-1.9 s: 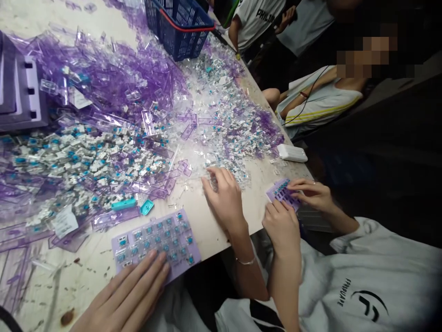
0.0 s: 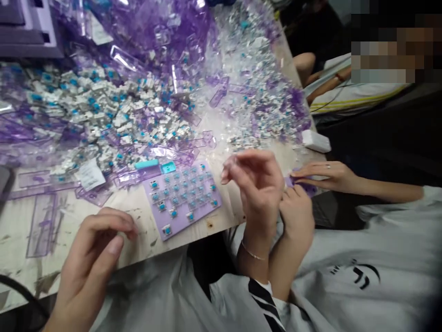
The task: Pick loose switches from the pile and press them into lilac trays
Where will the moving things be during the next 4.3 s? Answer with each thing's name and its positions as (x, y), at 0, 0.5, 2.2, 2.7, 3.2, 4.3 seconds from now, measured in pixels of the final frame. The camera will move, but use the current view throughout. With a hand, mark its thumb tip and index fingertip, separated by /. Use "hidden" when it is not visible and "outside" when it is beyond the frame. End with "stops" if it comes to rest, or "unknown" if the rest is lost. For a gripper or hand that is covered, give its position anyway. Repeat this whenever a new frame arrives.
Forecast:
lilac tray with blue switches: (184, 198) (179, 199) (186, 195) (178, 218) (180, 232) (180, 230)
small clear keycap: (227, 168) (160, 235) hidden hidden hidden (159, 269)
right hand: (228, 167)/(235, 155) (168, 235)/(162, 229) (179, 234)/(164, 226) (169, 269)/(160, 260) (165, 285)/(156, 274) (169, 273)/(158, 272)

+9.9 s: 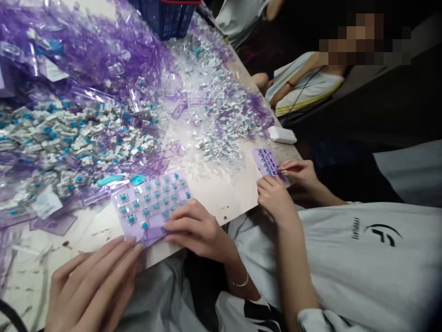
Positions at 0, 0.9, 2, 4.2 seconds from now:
right hand: (168, 239)/(165, 230) (170, 228)/(164, 231) (186, 208)/(173, 205) (218, 170)/(200, 163)

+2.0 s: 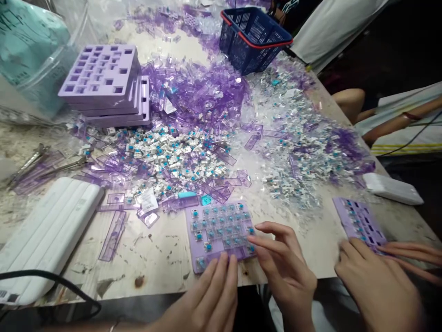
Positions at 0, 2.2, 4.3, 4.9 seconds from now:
lilac tray with blue switches: (222, 236) (230, 232) (216, 246) (199, 249)
left hand: (236, 303)/(239, 273) (239, 329)/(252, 292) (241, 297)/(247, 276) (239, 302)/(247, 272)
right hand: (257, 246)/(247, 239) (327, 227)/(292, 208) (255, 269)/(252, 258) (328, 283)/(316, 296)

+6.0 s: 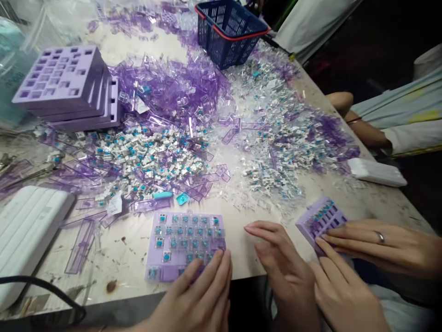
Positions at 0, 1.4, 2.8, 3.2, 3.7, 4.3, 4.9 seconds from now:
small translucent purple keycap: hidden hidden hidden hidden hidden (149, 168) (231, 270)
left hand: (227, 296)/(234, 270) (129, 286)/(152, 273) (151, 302)/(165, 276) (159, 294)/(167, 268) (162, 292)/(174, 274) (162, 284)/(173, 266) (153, 287)/(171, 268)

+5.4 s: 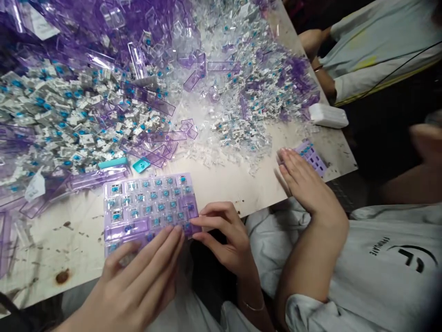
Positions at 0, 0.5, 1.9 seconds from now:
left hand: (172, 266)/(184, 243) (172, 268)/(187, 247) (184, 269)/(189, 245)
right hand: (194, 233)/(188, 223) (257, 195)/(240, 183) (202, 218)/(183, 212)

